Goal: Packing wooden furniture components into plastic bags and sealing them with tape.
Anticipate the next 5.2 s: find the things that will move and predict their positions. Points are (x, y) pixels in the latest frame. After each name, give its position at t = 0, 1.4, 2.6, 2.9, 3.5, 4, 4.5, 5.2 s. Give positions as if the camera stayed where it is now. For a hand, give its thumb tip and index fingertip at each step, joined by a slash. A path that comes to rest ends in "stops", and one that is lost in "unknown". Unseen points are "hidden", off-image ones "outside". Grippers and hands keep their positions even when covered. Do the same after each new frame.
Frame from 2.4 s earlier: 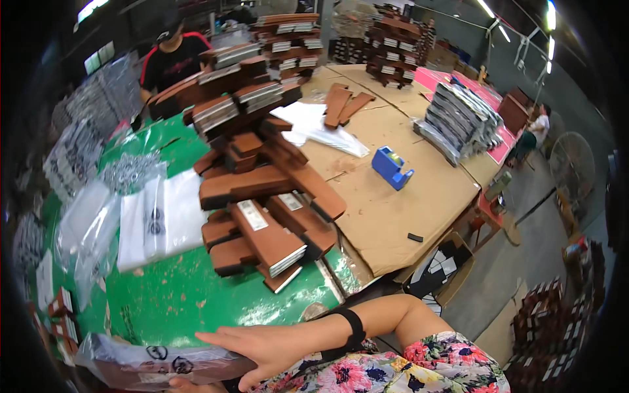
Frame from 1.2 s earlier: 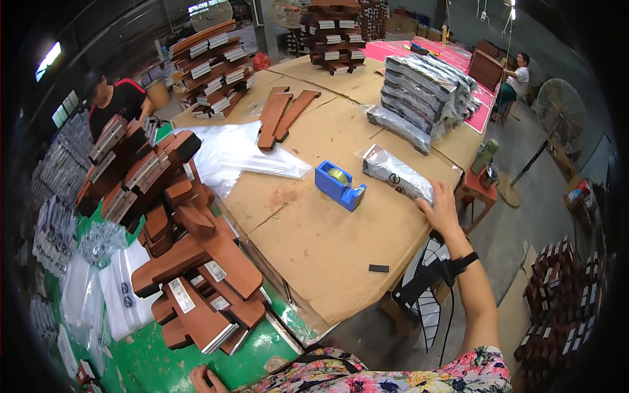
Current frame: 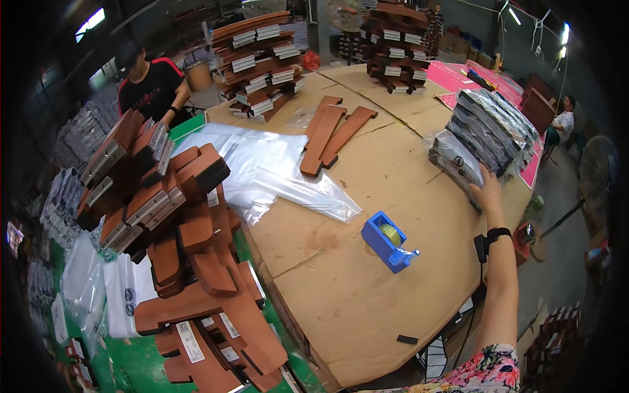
left hand: outside/(201, 390) (212, 392)/(205, 387) outside outside/(135, 387) outside outside outside outside
right hand: (472, 188)/(480, 162) (527, 154)/(530, 146) (234, 381)/(225, 370) (232, 385)/(221, 373) (248, 380)/(224, 369) (248, 376)/(223, 366) (248, 376)/(222, 366) outside

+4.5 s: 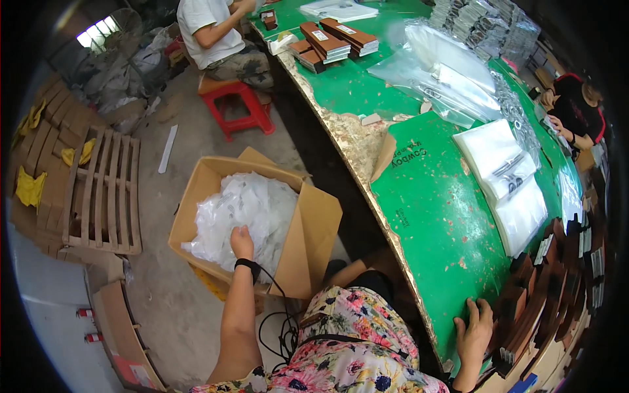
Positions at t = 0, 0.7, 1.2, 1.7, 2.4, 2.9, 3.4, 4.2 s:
clear plastic bag: (239, 218) (397, 250) (451, 223) (450, 238) (447, 232) (444, 232) (445, 231) (417, 216)
left hand: (245, 225)/(241, 231) (348, 240)/(383, 231) (403, 220)/(410, 208) (422, 276)/(433, 249) (407, 259)/(423, 235) (406, 284)/(423, 256) (404, 283)/(421, 255) (401, 282)/(403, 251)
right hand: (458, 324)/(472, 302) (387, 316)/(413, 259) (454, 267)/(485, 234) (440, 290)/(444, 283) (412, 277)/(448, 244) (545, 336)/(562, 328) (530, 346)/(552, 336) (528, 354)/(536, 344)

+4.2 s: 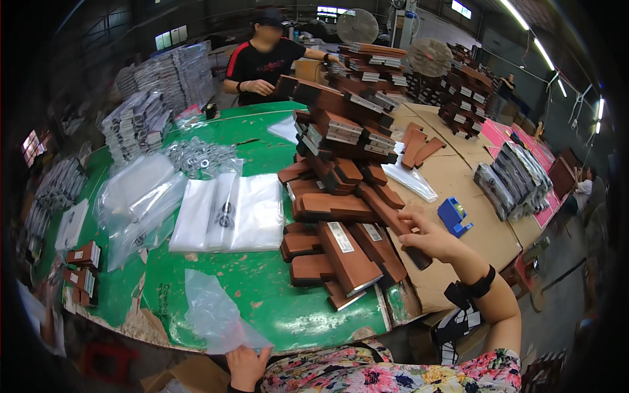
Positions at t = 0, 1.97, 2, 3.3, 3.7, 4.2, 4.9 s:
clear plastic bag: (218, 312) (208, 320) (208, 319) (211, 295) (220, 308) stops
brown wooden furniture leg: hidden (416, 139) (417, 138) (269, 301) (271, 329) (240, 309) (245, 308)
brown wooden furniture leg: hidden hidden hidden (274, 316) (280, 342) (252, 311) (249, 311)
left hand: (270, 347)/(245, 335) (261, 362)/(246, 364) (261, 360)/(246, 363) (221, 315)/(225, 305) (237, 354)/(247, 320) (263, 343)/(241, 310) (261, 340)/(245, 314)
right hand: (400, 236)/(400, 217) (428, 142)/(426, 151) (430, 141)/(427, 150) (336, 327)/(300, 293) (329, 329)/(284, 319) (276, 301)/(252, 267) (244, 299)/(245, 276)

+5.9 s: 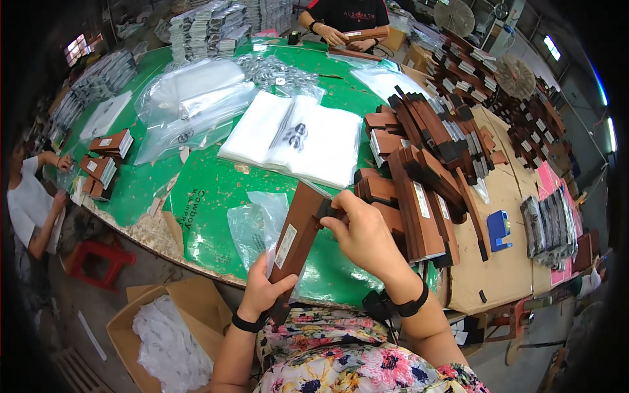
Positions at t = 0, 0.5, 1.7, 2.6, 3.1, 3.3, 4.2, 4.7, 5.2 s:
clear plastic bag: (257, 230) (253, 225) hidden (254, 230) (253, 230) (252, 230) (234, 240) (272, 259) (270, 256)
brown wooden furniture leg: (292, 243) (285, 239) hidden (285, 240) (284, 239) (284, 239) (302, 210) (220, 187) (220, 188)
brown wooden furniture leg: (304, 247) (297, 244) (297, 243) (296, 244) (295, 243) (295, 243) (319, 216) (219, 179) (234, 181)
right hand: (325, 221)/(338, 205) (319, 229)/(322, 198) (307, 224)/(320, 191) (305, 226)/(316, 190) (307, 224)/(322, 189) (308, 224)/(309, 200) (305, 205)/(308, 187) (210, 191)/(199, 174) (247, 195)/(242, 168)

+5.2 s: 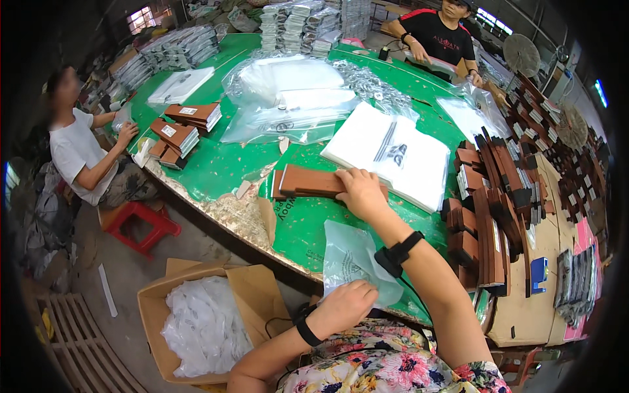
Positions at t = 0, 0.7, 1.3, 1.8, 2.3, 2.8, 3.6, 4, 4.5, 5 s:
clear plastic bag: (355, 261) (365, 260) (343, 265) (354, 257) (361, 247) (377, 252) (387, 260) (368, 258) (379, 248) (366, 241)
brown wooden furniture leg: (330, 183) (364, 238) (364, 241) (383, 245) (365, 253) (345, 268) (362, 279) (345, 287) (332, 263) (330, 257)
left hand: (367, 306)/(372, 295) (368, 301)/(377, 292) (339, 302)/(345, 292) (347, 305)/(354, 293) (352, 302)/(365, 288) (354, 310)/(363, 300) (379, 303)/(375, 269) (364, 303)/(355, 273) (348, 266)/(323, 246) (346, 266)/(318, 246)
right hand: (340, 199)/(341, 172) (376, 268)/(380, 245) (382, 278)/(392, 253) (400, 276)/(410, 253) (383, 281)/(390, 261) (372, 287)/(368, 265) (401, 286)/(407, 261) (402, 270)/(403, 259) (411, 281)/(409, 274) (391, 250)/(393, 234)

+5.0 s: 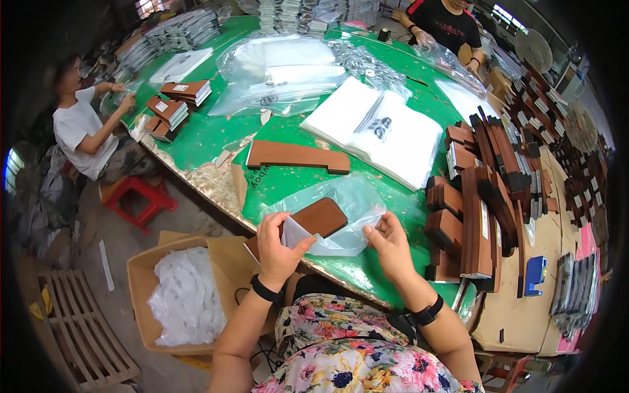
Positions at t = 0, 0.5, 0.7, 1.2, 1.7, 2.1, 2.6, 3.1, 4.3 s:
clear plastic bag: (339, 214) (333, 205) (329, 211) (335, 227) (341, 227) (338, 230) (331, 221) (331, 223) (328, 216)
brown wooden furniture leg: (298, 228) (298, 234) (298, 241) (305, 233) (324, 242) (316, 244) (323, 246) (323, 248) (326, 241)
left hand: (314, 239)/(286, 215) (321, 239)/(297, 216) (327, 252)/(305, 217) (342, 240)/(322, 196) (340, 283)/(341, 241) (344, 309)/(350, 278) (322, 293)/(332, 281) (293, 277)/(295, 268) (284, 246)/(284, 247)
right hand: (364, 226)/(371, 211) (389, 249)/(384, 227) (368, 260)/(352, 246) (350, 293)/(338, 265) (365, 286)/(370, 261) (350, 256)/(344, 229) (361, 261)/(356, 239) (360, 263)/(356, 243) (374, 258)/(380, 254)

